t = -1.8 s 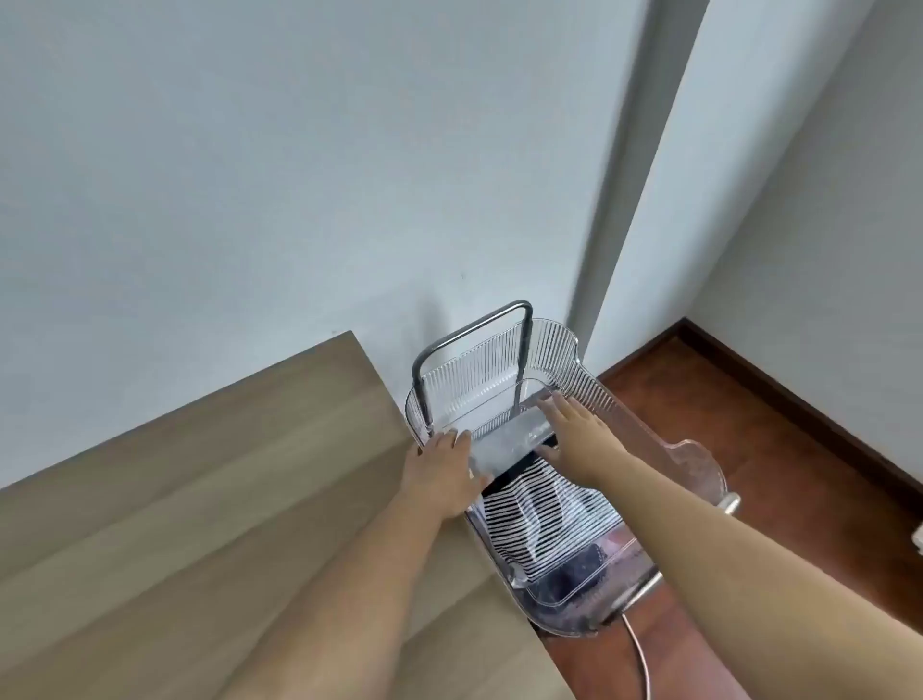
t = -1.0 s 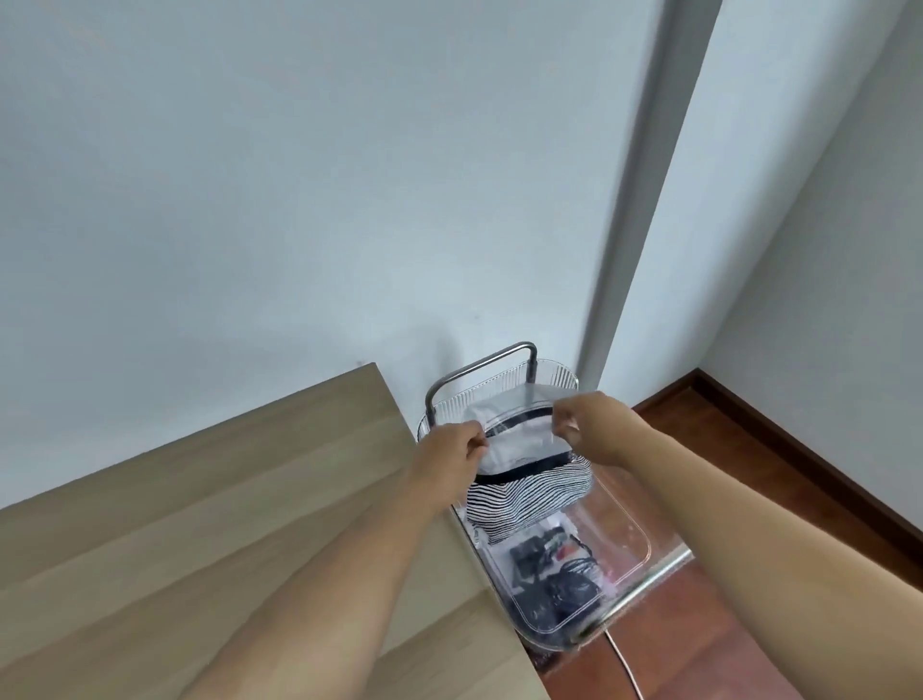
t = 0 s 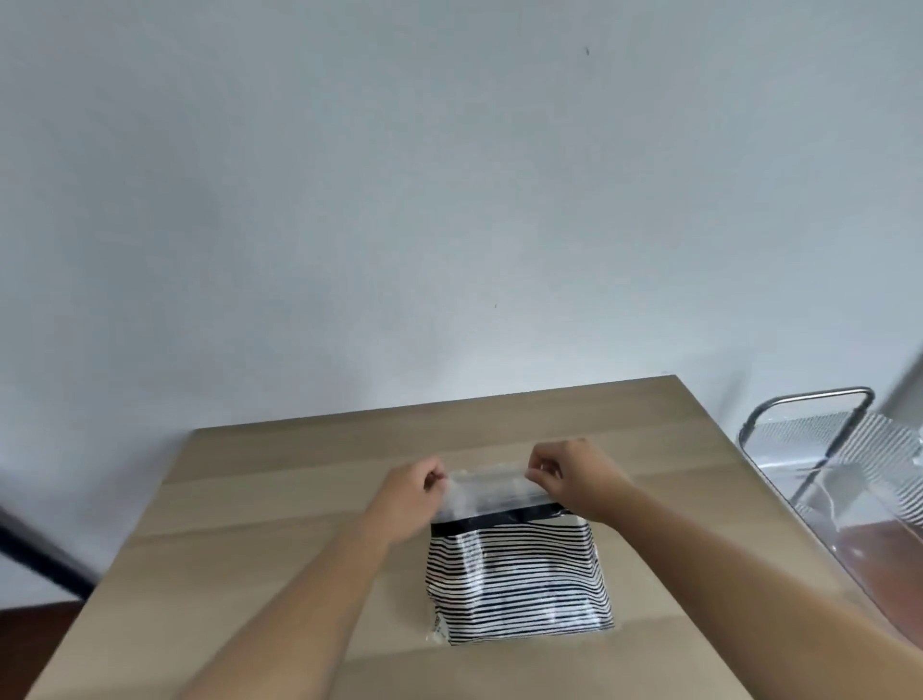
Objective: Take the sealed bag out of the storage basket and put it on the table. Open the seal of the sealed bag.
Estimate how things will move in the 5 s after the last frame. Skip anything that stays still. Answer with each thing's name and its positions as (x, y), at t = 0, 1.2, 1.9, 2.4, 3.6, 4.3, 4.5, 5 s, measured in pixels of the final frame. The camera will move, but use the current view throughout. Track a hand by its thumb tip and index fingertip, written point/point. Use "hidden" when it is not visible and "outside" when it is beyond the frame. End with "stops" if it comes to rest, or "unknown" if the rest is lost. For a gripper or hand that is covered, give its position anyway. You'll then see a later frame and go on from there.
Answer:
clear zip bag with black stripes and white pads: (515, 559) (531, 562) (550, 579) (555, 571) (570, 544) (595, 518) stops
left hand: (445, 482)/(449, 491) (487, 492)/(491, 491) (516, 485)/(521, 498) (521, 469)/(527, 490) (523, 447)/(533, 461) (517, 446)/(525, 458) (553, 436)/(550, 443) (527, 428)/(533, 444)
right hand: (528, 469)/(532, 478) (566, 501)/(559, 482) (540, 470)/(547, 494) (555, 487)/(558, 487) (562, 457)/(560, 454) (587, 413)/(593, 433) (574, 420)/(584, 437) (603, 450)/(598, 423)

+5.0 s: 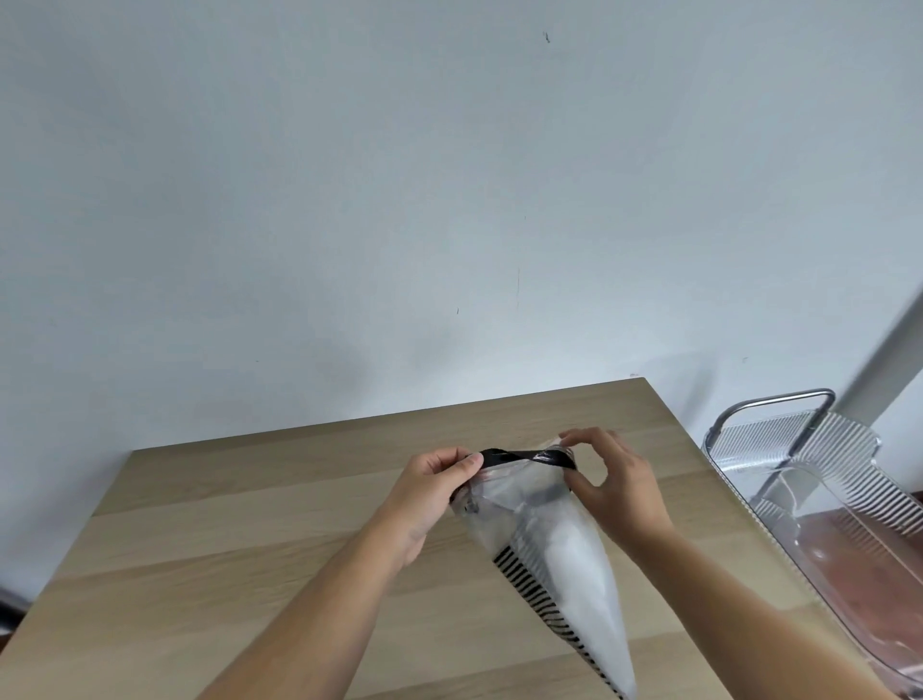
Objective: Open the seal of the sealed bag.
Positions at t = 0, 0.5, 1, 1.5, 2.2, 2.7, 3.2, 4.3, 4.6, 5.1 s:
clear zip bag with black stripes and white pads: (549, 556) (543, 554) (535, 546) (546, 558) (544, 543) (545, 535) (571, 533) (583, 517) (576, 530) (555, 544)
left hand: (484, 456)/(489, 477) (462, 471)/(464, 495) (513, 462)/(516, 479) (474, 462)/(481, 473) (520, 464)/(516, 473) (500, 459)/(502, 471) (484, 465)/(481, 483) (515, 471)/(499, 478) (517, 469)/(518, 454) (500, 436)/(509, 440)
right hand: (567, 474)/(560, 446) (557, 442)/(557, 467) (534, 476)/(536, 465) (568, 457)/(567, 438) (552, 441)/(543, 461) (578, 457)/(564, 435) (570, 436)/(572, 464) (587, 432)/(594, 451) (569, 434)/(583, 460) (565, 454)/(573, 476)

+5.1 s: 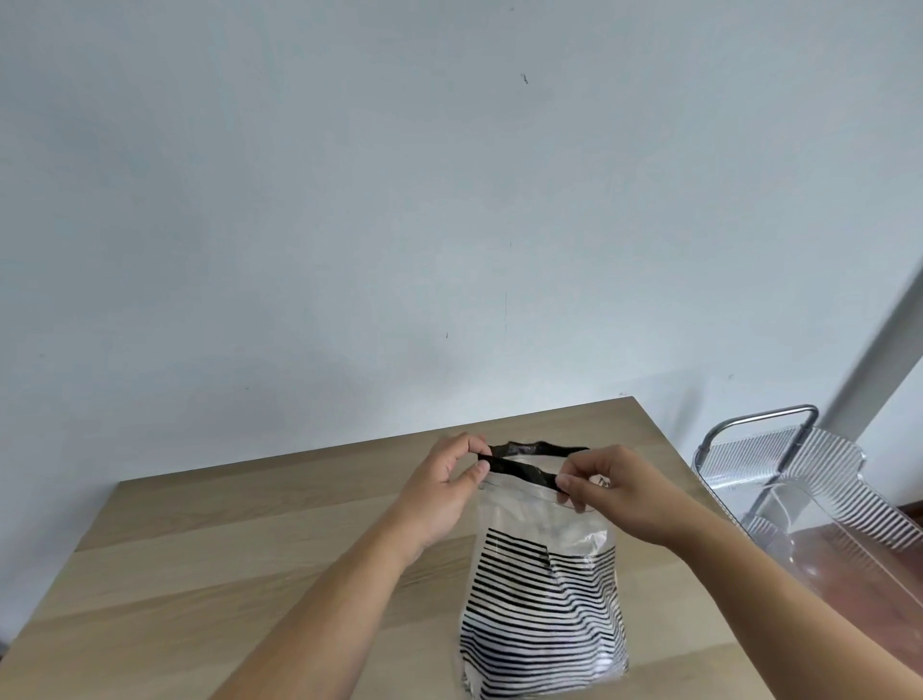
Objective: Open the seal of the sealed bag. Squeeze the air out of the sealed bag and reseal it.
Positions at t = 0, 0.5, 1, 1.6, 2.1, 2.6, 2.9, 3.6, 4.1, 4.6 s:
clear zip bag with black stripes and white pads: (544, 572) (534, 509) (529, 526) (538, 539) (519, 520) (491, 509) (498, 473) (532, 514) (510, 526) (508, 558)
left hand: (488, 462)/(496, 466) (499, 509)/(493, 493) (472, 514)/(470, 518) (514, 516)/(479, 483) (512, 505)/(500, 511) (464, 478)/(463, 487) (509, 504)/(476, 488) (487, 471)/(481, 480) (435, 476)/(432, 488) (438, 502)/(428, 510)
right hand: (553, 479)/(561, 501) (535, 458)/(540, 478) (564, 425)/(569, 448) (538, 451)/(543, 469) (526, 436)/(525, 452) (535, 493)/(545, 496) (522, 445)/(528, 458) (504, 432)/(515, 448) (563, 461)/(573, 478) (533, 469)/(562, 482)

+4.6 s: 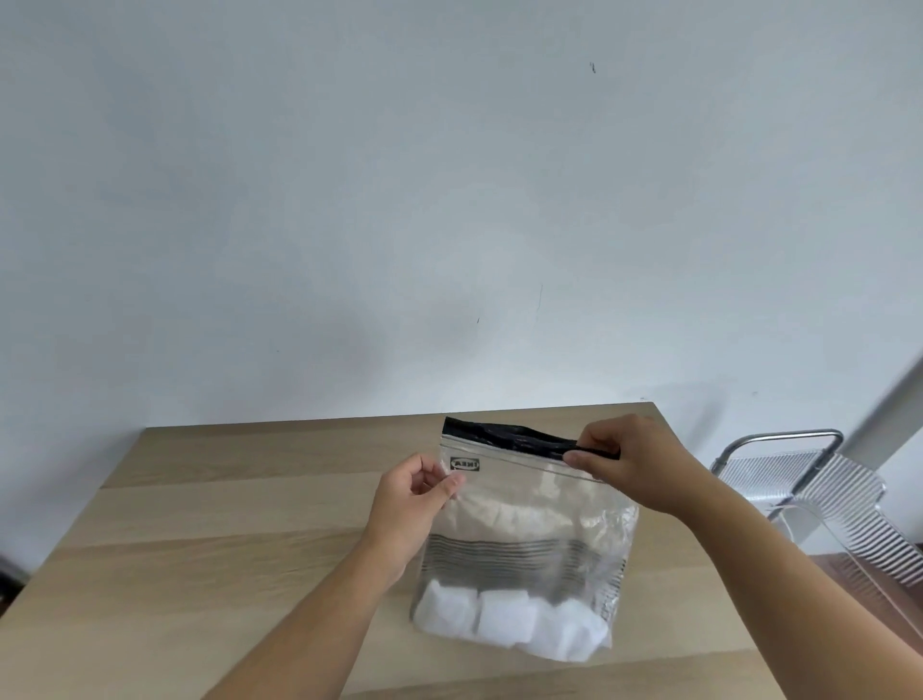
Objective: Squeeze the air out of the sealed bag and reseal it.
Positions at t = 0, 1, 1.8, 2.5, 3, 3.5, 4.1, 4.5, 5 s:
clear zip bag with black stripes and white pads: (529, 540) (523, 558) (520, 550) (515, 555) (511, 555) (507, 554) (505, 533) (491, 524) (477, 517)
left hand: (464, 479)/(454, 485) (472, 465)/(478, 465) (472, 460)/(470, 450) (473, 462)/(471, 453) (481, 465)/(479, 459) (476, 465)/(472, 468) (448, 453)/(445, 453) (430, 444)/(427, 446) (406, 437)/(404, 439)
right hand: (563, 457)/(591, 473) (489, 480)/(490, 478) (491, 464)/(506, 461) (493, 466)/(495, 470) (487, 468)/(491, 475) (493, 483)/(521, 478) (509, 482)/(527, 476) (520, 479)/(533, 473) (530, 477)/(547, 476)

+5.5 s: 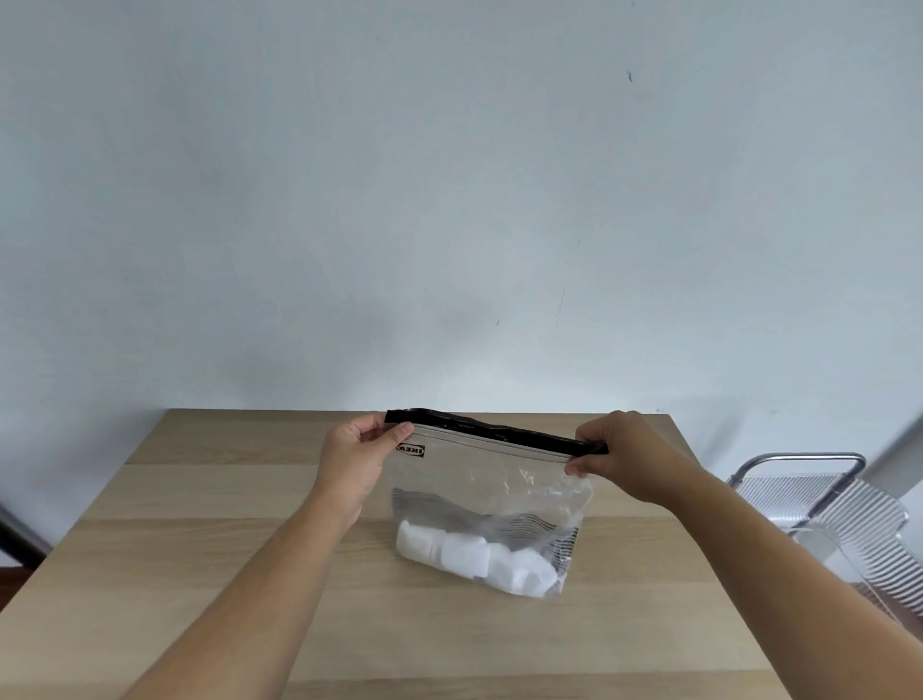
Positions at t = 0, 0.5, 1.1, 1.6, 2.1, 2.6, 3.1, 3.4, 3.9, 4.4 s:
left hand: (411, 427)/(408, 429) (406, 426)/(405, 426) (459, 421)/(461, 424) (412, 418)/(414, 412) (481, 434)/(473, 428) (403, 425)/(397, 422) (487, 423)/(478, 421) (459, 419)/(449, 415) (428, 418)/(420, 407) (422, 466)/(408, 443)
right hand: (567, 468)/(593, 474) (572, 468)/(588, 460) (504, 448)/(511, 444) (601, 464)/(602, 452) (499, 449)/(512, 444) (606, 469)/(611, 463) (484, 435)/(489, 429) (525, 452)/(537, 447) (598, 458)/(599, 451) (547, 523)/(544, 506)

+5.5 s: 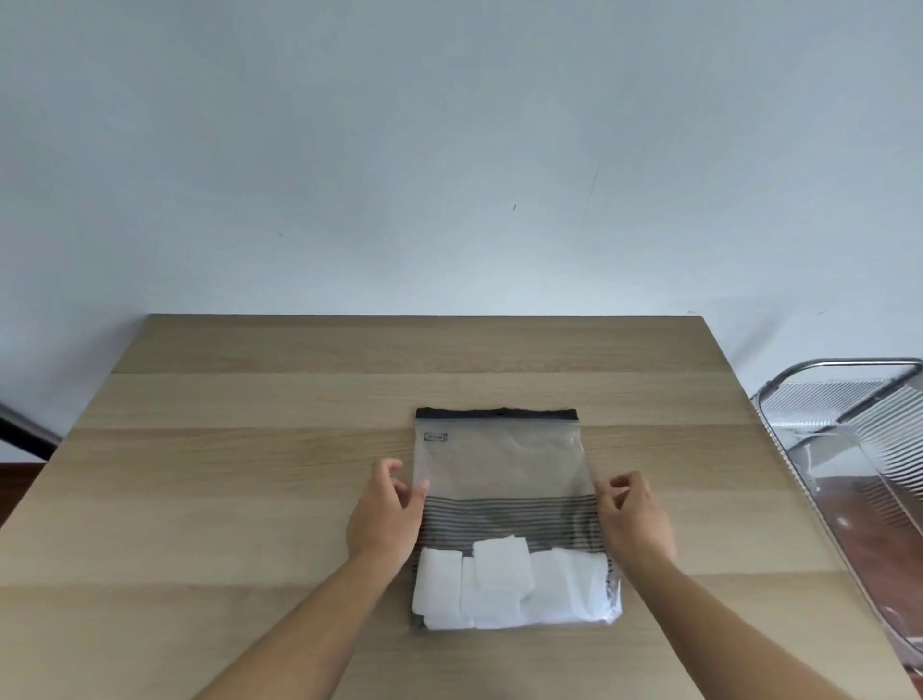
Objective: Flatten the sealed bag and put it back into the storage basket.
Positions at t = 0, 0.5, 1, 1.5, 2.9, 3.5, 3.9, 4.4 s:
left hand: (423, 479)/(401, 466) (482, 501)/(467, 448) (488, 504)/(468, 447) (466, 480)/(448, 439) (422, 502)/(388, 453) (482, 474)/(464, 431) (484, 474)/(466, 433) (437, 468)/(417, 428)
right hand: (598, 478)/(607, 488) (518, 495)/(535, 443) (517, 496)/(535, 443) (525, 478)/(544, 433) (592, 485)/(625, 449) (495, 471)/(506, 426) (495, 471)/(506, 428) (572, 467)/(589, 430)

